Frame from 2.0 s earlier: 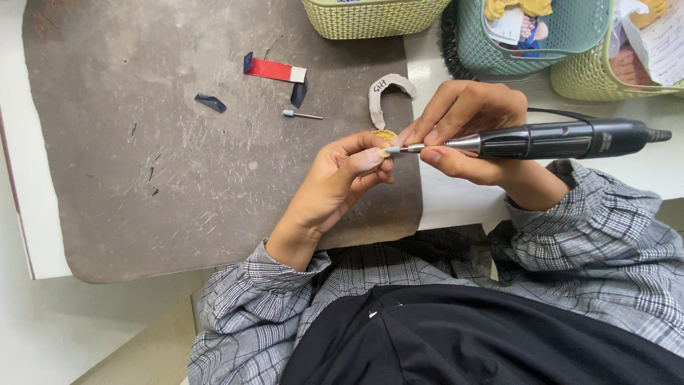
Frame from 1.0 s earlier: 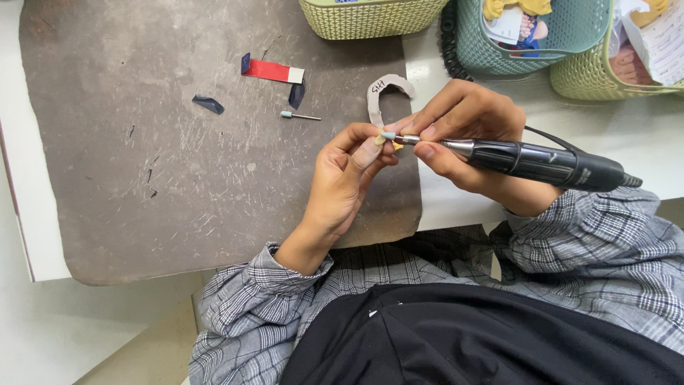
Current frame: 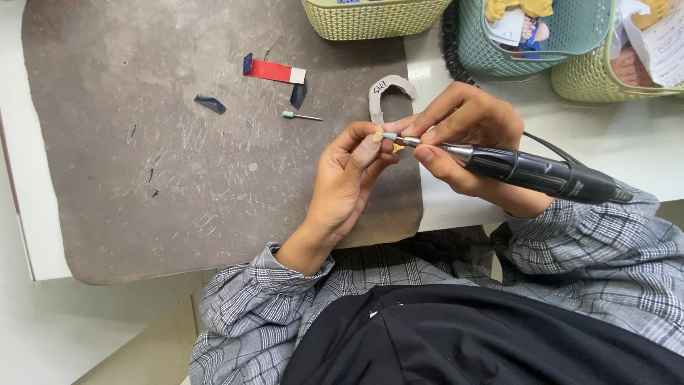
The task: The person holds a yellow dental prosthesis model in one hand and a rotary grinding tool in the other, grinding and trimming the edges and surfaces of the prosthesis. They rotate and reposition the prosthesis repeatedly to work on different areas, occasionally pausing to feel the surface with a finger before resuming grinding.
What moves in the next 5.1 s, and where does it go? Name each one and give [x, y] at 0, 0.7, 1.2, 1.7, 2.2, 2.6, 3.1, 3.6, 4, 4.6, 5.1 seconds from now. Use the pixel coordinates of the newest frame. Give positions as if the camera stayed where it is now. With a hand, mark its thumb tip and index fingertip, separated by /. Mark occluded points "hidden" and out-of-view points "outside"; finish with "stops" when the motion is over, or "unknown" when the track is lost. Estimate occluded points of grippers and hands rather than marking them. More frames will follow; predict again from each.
black rotary grinding tool: [508, 167] [494, 158] [493, 146] [477, 152] [464, 165] [494, 141] [487, 167] [481, 184] [482, 188] [481, 191] [480, 194]
yellow dental model: [397, 148] [397, 148] [397, 148] [378, 147] [378, 144] [374, 135] [377, 137] [381, 149] [381, 156] [382, 161] [382, 163]
small white tooth crown: [378, 136] [387, 143] [389, 126] [380, 124] [380, 125] [381, 126] [382, 141] [381, 157] [382, 164] [383, 170] [383, 172]
left hand: [371, 141]/[381, 134] [379, 147]/[374, 137] [384, 164]/[355, 125] [378, 138]/[368, 125] [382, 136]/[369, 123] [372, 135]/[357, 125] [385, 160]/[353, 135] [381, 165]/[353, 146] [382, 177]/[352, 150] [392, 180]/[361, 158] [389, 177]/[361, 160]
right hand: [420, 147]/[435, 134] [401, 150]/[425, 128] [400, 123]/[428, 110] [391, 118]/[420, 119] [389, 123]/[411, 120] [397, 136]/[420, 115] [403, 145]/[436, 123] [400, 163]/[436, 146] [402, 170]/[440, 148] [403, 174]/[438, 153] [402, 176]/[435, 157]

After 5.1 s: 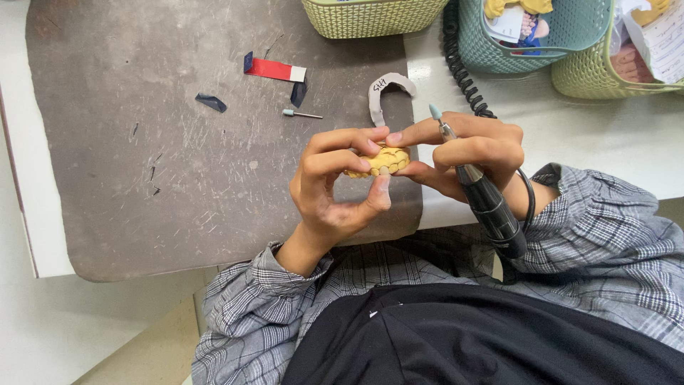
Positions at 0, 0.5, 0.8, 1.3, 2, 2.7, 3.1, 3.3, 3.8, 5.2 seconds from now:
black rotary grinding tool: [481, 192] [479, 194] [478, 187] [460, 191] [456, 193] [456, 193] [487, 161] [488, 161] [483, 173] [501, 147]
yellow dental model: [382, 160] [381, 162] [381, 135] [379, 124] [380, 123] [381, 123] [381, 129] [377, 137] [380, 141] [388, 146]
small white tooth crown: [384, 171] [382, 173] [384, 152] hidden hidden hidden [385, 137] [385, 144] [383, 151] hidden
left hand: [390, 175]/[361, 158] [388, 177]/[359, 160] [384, 161]/[353, 118] [387, 147]/[361, 126] [405, 154]/[365, 127] [401, 155]/[374, 122] [390, 153]/[369, 116] [385, 150]/[370, 118] [384, 152]/[373, 126] [397, 159]/[388, 126]
right hand: [403, 175]/[436, 156] [403, 178]/[438, 160] [399, 157]/[441, 145] [392, 136]/[427, 147] [400, 140]/[413, 144] [401, 134]/[419, 147] [404, 138]/[436, 120] [405, 143]/[438, 126] [402, 152]/[434, 135] [409, 134]/[439, 116]

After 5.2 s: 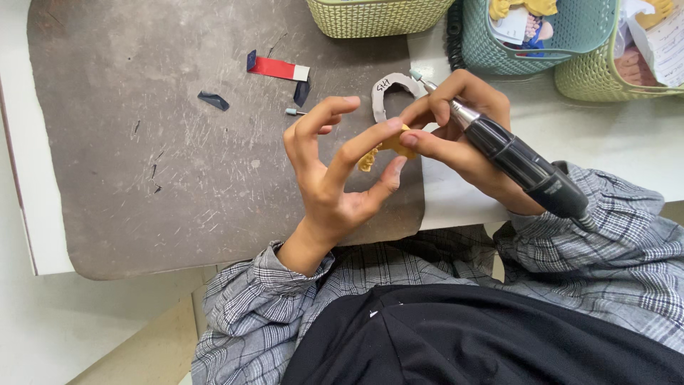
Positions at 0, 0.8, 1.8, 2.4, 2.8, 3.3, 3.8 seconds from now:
black rotary grinding tool: [502, 149] [507, 129] [519, 137] stops
yellow dental model: [389, 147] [393, 156] [406, 158] [409, 166] [412, 172] [411, 172] [407, 161]
small white tooth crown: hidden [389, 137] [385, 156] [388, 169] [390, 170] [390, 166] [387, 147]
left hand: [398, 159]/[390, 126] [412, 181]/[383, 136] [400, 174]/[373, 147] [403, 182]/[374, 163] [403, 183]/[376, 164] [404, 183]/[376, 160] [404, 178]/[375, 144]
right hand: [411, 134]/[441, 117] [423, 141]/[433, 121] [439, 131]/[450, 111] [441, 139]/[447, 127] [447, 149]/[455, 122] [449, 156]/[460, 126] [443, 159]/[460, 122]

